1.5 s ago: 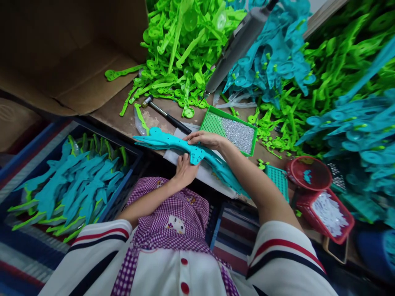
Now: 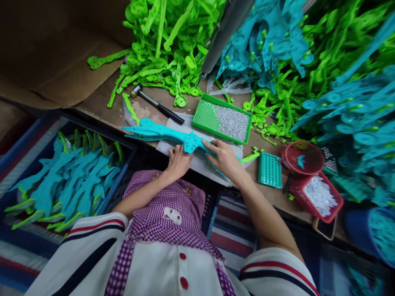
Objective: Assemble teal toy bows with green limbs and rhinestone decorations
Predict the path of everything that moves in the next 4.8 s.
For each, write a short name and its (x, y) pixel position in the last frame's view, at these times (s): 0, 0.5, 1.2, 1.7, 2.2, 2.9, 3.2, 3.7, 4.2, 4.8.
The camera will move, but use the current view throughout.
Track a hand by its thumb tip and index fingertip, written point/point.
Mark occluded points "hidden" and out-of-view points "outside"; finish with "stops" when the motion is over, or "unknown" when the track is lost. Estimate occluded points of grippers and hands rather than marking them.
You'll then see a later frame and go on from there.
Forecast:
small black-handled hammer: (157, 105) (157, 105) (157, 105) (157, 105) (157, 105) (164, 108) (166, 105) stops
left hand: (191, 155)/(193, 149) (191, 156)/(192, 150) (191, 156)/(191, 152) (119, 115)/(115, 105) (135, 116)/(129, 102) (157, 96)/(154, 98) (151, 95)/(148, 91) (140, 105)/(132, 94) (134, 126)/(135, 128) (136, 125)/(131, 114)

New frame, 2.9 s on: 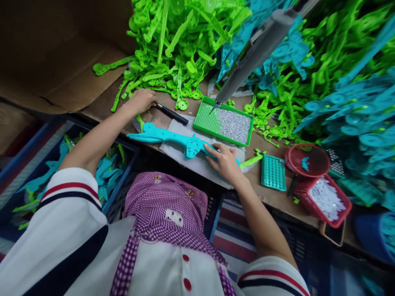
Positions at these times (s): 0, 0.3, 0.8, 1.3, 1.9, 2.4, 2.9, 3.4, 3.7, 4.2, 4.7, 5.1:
teal bow top shell: (193, 146) (193, 145) (193, 144) (194, 141) (195, 144) (196, 145) (206, 144) (198, 148) (195, 149) (195, 148) stops
small black-handled hammer: (165, 111) (168, 107) (167, 106) (167, 106) (167, 106) (167, 106) (169, 105) (170, 100) stops
left hand: (159, 99)/(157, 101) (153, 98)/(150, 94) (142, 108)/(135, 97) (137, 129)/(137, 130) (138, 127)/(134, 117) (136, 124)/(133, 119) (151, 94)/(150, 88) (133, 142)/(126, 130) (142, 143)/(135, 140) (145, 140)/(134, 131) (150, 141)/(146, 129) (174, 142)/(180, 133)
right hand: (207, 155)/(202, 144) (206, 154)/(202, 144) (205, 153)/(201, 143) (207, 151)/(204, 141) (207, 153)/(203, 143) (208, 154)/(205, 144) (217, 155)/(215, 144) (212, 159)/(209, 149) (209, 159)/(205, 149) (207, 157)/(205, 148) (231, 174)/(232, 157) (234, 176)/(231, 160)

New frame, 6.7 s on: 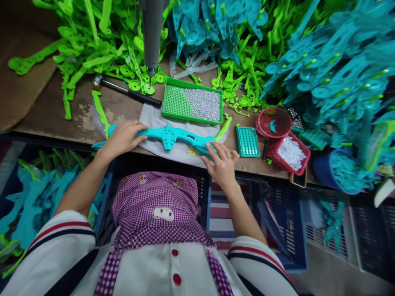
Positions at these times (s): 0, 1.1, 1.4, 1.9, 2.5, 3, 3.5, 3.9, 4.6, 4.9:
gray electric screwdriver: (152, 33) (152, 33) (152, 33) (194, 23) (197, 36) (206, 30) (203, 81) (179, 91) (202, 29) (200, 35)
left hand: (146, 135)/(149, 129) (153, 136)/(155, 131) (152, 137)/(155, 131) (154, 134)/(158, 130) stops
right hand: (201, 156)/(202, 144) (180, 169)/(174, 164) (198, 109)/(197, 95) (183, 11)/(176, 37) (193, 18)/(176, 40) (201, 12)/(183, 28) (197, 79)/(172, 89) (172, 93)/(163, 110) (196, 25)/(178, 38) (186, 30)/(175, 44)

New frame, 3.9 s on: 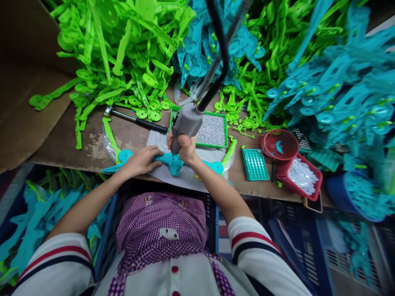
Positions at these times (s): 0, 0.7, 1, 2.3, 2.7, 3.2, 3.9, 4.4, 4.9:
gray electric screwdriver: (186, 127) (205, 66) (203, 70) (210, 158) (231, 150) (205, 96) (191, 87) (195, 59) (195, 59)
left hand: (160, 161)/(164, 156) (161, 162)/(165, 156) (162, 162)/(165, 157) (161, 162)/(165, 155) (164, 165)/(167, 149) (190, 137)/(177, 122) (185, 128)/(173, 106) (164, 162)/(165, 152) (164, 162)/(164, 153)
right hand: (180, 135)/(170, 143) (200, 69)/(182, 75) (191, 72)/(179, 79) (201, 171)/(182, 161) (200, 150)/(184, 151) (285, 144)/(277, 145) (215, 158)/(206, 155) (195, 159)/(195, 164) (196, 164)/(197, 160)

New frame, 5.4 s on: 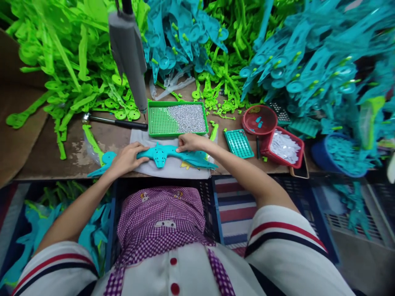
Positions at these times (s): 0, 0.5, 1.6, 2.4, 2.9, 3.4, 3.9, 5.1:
gray electric screwdriver: (130, 59) (141, 79) (173, 64) (183, 53) (208, 115) (196, 114) (217, 104) (169, 64)
right hand: (178, 153)/(181, 149) (137, 93)/(138, 89) (161, 65)/(156, 78) (173, 55)/(162, 60) (200, 122)/(184, 124) (188, 121)/(178, 125) (203, 115)/(184, 113) (160, 67)/(158, 80)

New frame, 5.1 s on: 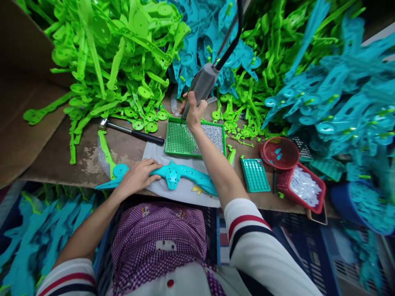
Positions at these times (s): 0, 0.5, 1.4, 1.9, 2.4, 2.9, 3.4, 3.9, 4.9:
teal bow top shell: (172, 174) (171, 175) (172, 174) (171, 174) (168, 178) (175, 174) (185, 176) (191, 176) (175, 177)
gray electric screwdriver: (201, 89) (250, 111) (214, 155) (225, 160) (176, 140) (193, 140) (178, 207) (180, 197) (206, 151)
left hand: (159, 175)/(163, 167) (159, 175)/(163, 166) (159, 175)/(163, 166) (99, 165)/(96, 163) (118, 170)/(112, 166) (126, 167)/(128, 169) (127, 159)/(126, 165) (131, 159)/(130, 166) (128, 174)/(125, 172)
right hand: (191, 90)/(183, 99) (223, 118)/(198, 117) (201, 164)/(192, 159) (204, 165)/(196, 161) (165, 148)/(155, 143) (181, 151)/(166, 137) (152, 225)/(112, 173) (154, 214)/(122, 168) (185, 159)/(170, 146)

